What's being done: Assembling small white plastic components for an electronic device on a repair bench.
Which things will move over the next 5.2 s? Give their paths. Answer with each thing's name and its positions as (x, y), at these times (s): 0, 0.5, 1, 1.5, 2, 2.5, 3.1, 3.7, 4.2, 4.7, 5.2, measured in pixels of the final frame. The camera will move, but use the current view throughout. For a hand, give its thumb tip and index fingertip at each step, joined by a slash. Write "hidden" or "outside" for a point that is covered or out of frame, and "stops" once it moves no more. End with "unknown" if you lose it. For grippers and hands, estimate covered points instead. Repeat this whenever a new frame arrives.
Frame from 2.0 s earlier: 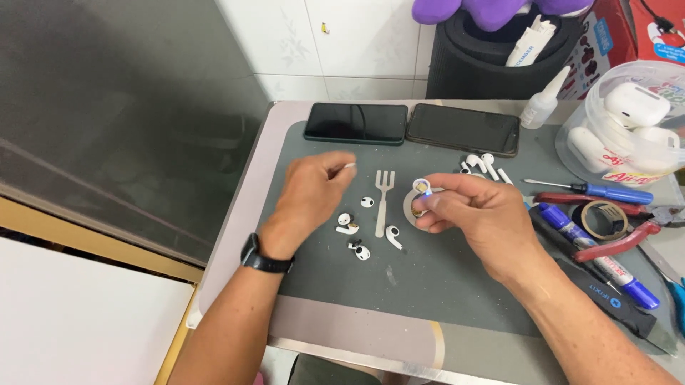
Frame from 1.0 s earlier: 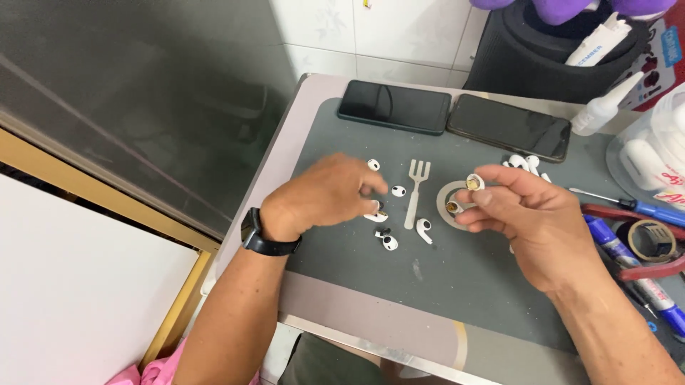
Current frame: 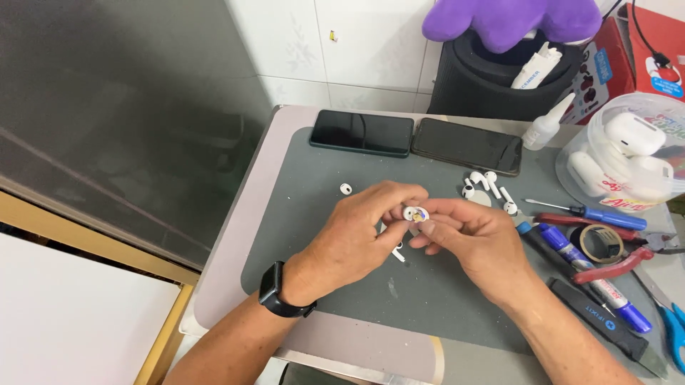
opened white earbud with exposed circuitry: (418, 215) (421, 214) (433, 202) (430, 206) (433, 204) (429, 206) (427, 208) (425, 208) (441, 195) stops
white earbud cap: (369, 213) (369, 213) (369, 213) (372, 213) (379, 202) (386, 191) (394, 194) (377, 191) (365, 190) (391, 187) (424, 182)
white earbud cap: (409, 213) (408, 208) (353, 214) hidden hidden hidden hidden hidden (346, 231) hidden hidden
left hand: (402, 221)/(424, 197) (406, 215)/(420, 192) (341, 211)/(363, 212) (365, 214)/(351, 222) (356, 205)/(344, 214) (389, 198)/(396, 184) (399, 206)/(407, 181) (393, 203)/(406, 191) (340, 184)/(348, 172) (365, 193)/(360, 205) (416, 193)/(421, 168)
right hand: (423, 228)/(415, 209) (425, 226)/(413, 209) (438, 217)/(429, 200) (433, 212)/(423, 204) (436, 210)/(427, 202) (433, 215)/(423, 208) (431, 215)/(422, 210) (432, 221)/(422, 205) (445, 208)/(438, 193) stops

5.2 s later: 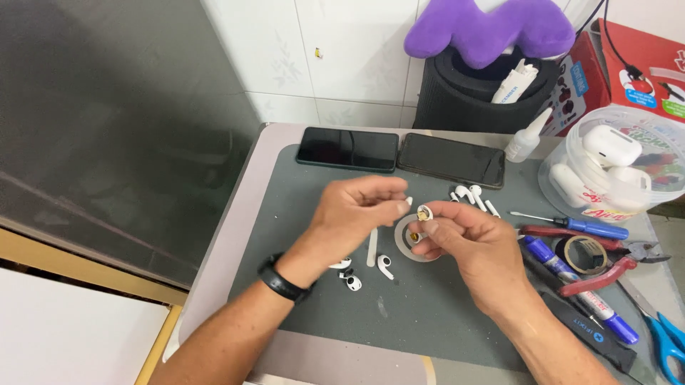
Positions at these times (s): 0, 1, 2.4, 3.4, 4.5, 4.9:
white earbud cap: (409, 200) (423, 209) (420, 208) (416, 210) hidden hidden
left hand: (401, 210)/(406, 185) (422, 221)/(426, 205) (412, 215)/(419, 210) (408, 212)/(418, 215) (418, 232)/(422, 235) (418, 235)/(422, 221)
right hand: (429, 227)/(421, 210) (427, 227)/(421, 209) (424, 230)/(421, 212) (422, 234)/(410, 221) stops

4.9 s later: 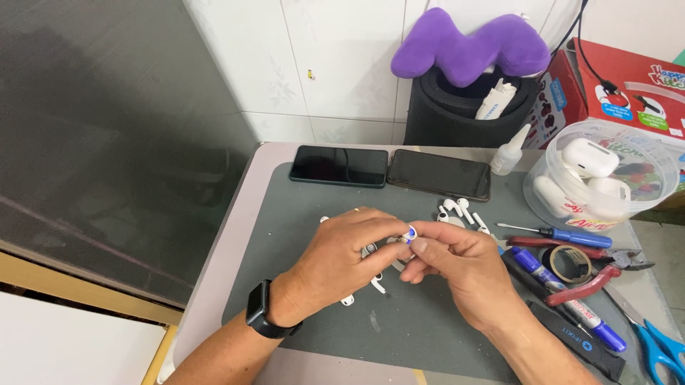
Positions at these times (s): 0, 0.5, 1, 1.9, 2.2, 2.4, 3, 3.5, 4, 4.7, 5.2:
opened white earbud with exposed circuitry: (410, 234) (404, 234) (411, 231) (402, 246) (402, 247) (401, 246) (417, 225) (419, 225) (410, 230) (407, 232) (412, 235)
white earbud cap: hidden hidden hidden hidden hidden hidden (370, 246) (370, 246) (369, 247) (398, 224) (406, 234)
left hand: (406, 244)/(409, 232) (395, 226)/(396, 229) (391, 221)/(404, 218) (398, 245)/(401, 247) (396, 248)/(402, 246) (392, 244)/(402, 238) (372, 205)/(359, 226) (354, 226)/(366, 220) (367, 250)/(366, 257) (393, 226)/(404, 217) (401, 239)/(413, 225)
right hand: (415, 244)/(401, 232) (411, 246)/(400, 231) (416, 242)/(401, 232) (404, 253)/(390, 251) (405, 252)/(395, 260) (406, 252)/(396, 258) (425, 234)/(410, 226) (427, 234)/(413, 222) (419, 239)/(406, 228) (411, 240)/(395, 232) (413, 239)/(397, 227)

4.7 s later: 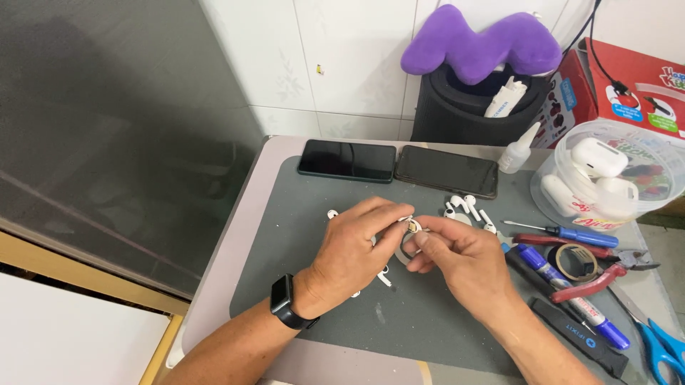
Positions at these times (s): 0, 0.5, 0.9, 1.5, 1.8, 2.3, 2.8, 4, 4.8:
opened white earbud with exposed circuitry: (414, 227) (420, 230) (417, 231) (421, 229) (421, 229) (419, 231) (422, 230) (420, 236) (426, 246)
white earbud cap: (406, 218) (414, 228) (412, 229) (415, 225) (416, 224) (415, 225) (418, 225) (419, 232) (424, 241)
left hand: (401, 221)/(412, 212) (409, 234)/(421, 220) (405, 238)/(420, 218) (414, 233)/(414, 227) (413, 235)/(416, 226) (411, 237)/(415, 222) (411, 236)/(418, 225) (416, 234)/(417, 232) (419, 240)/(430, 239)
right hand: (418, 235)/(402, 227) (420, 234)/(404, 222) (418, 238)/(410, 223) (421, 239)/(413, 224) (425, 239)/(416, 221) (426, 242)/(422, 223) (428, 240)/(420, 223) (423, 241)/(406, 239) (433, 246)/(419, 251)

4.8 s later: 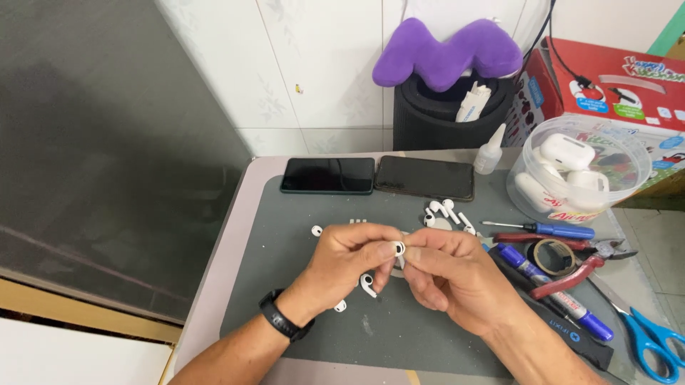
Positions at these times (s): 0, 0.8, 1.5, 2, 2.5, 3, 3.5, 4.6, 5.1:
opened white earbud with exposed circuitry: (400, 253) (406, 242) (401, 240) (399, 240) (401, 238) (401, 230) (402, 226) (417, 219) (417, 219)
white earbud cap: (398, 248) (402, 238) (394, 236) (394, 234) (397, 233) (395, 225) (389, 230) (331, 218) (352, 245)
left hand: (393, 248)/(405, 245) (393, 245)/(398, 233) (389, 247)/(396, 229) (387, 240)/(393, 228) (393, 242)/(397, 230) (393, 231)/(394, 211) (383, 229)/(398, 219) (328, 216)/(328, 225) (320, 225)/(328, 210)
right hand: (406, 253)/(394, 259) (407, 245)/(393, 244) (407, 250)/(397, 237) (405, 248)/(398, 236) (409, 246)/(398, 239) (405, 239)/(391, 230) (407, 233)/(391, 229) (414, 231)/(402, 225) (413, 232)/(406, 224)

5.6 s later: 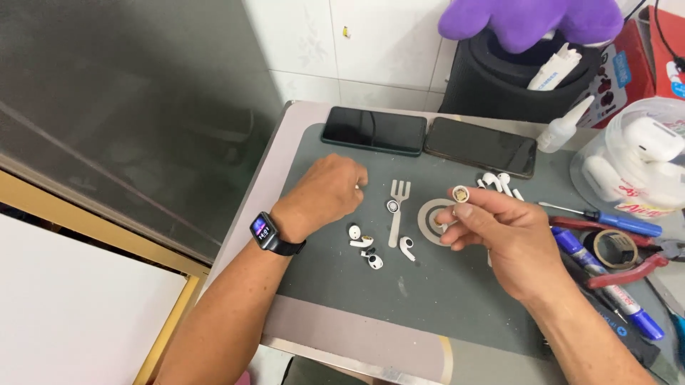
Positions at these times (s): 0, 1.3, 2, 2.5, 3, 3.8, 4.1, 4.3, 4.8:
opened white earbud with exposed circuitry: (460, 195) (454, 199) (454, 198) (452, 200) (451, 200) (453, 199) (455, 198) (454, 198) (448, 202)
white earbud cap: (393, 206) (393, 206) (393, 206) (393, 206) (393, 206) (393, 206) (393, 206) (393, 206) (417, 199)
left hand: (342, 191)/(339, 188) (356, 192)/(345, 195) (360, 246)/(375, 253) (367, 238)/(362, 234) (361, 217)/(356, 226) (388, 249)/(395, 247) (354, 209)/(345, 208) (385, 196)/(387, 185) (411, 199)/(417, 200)

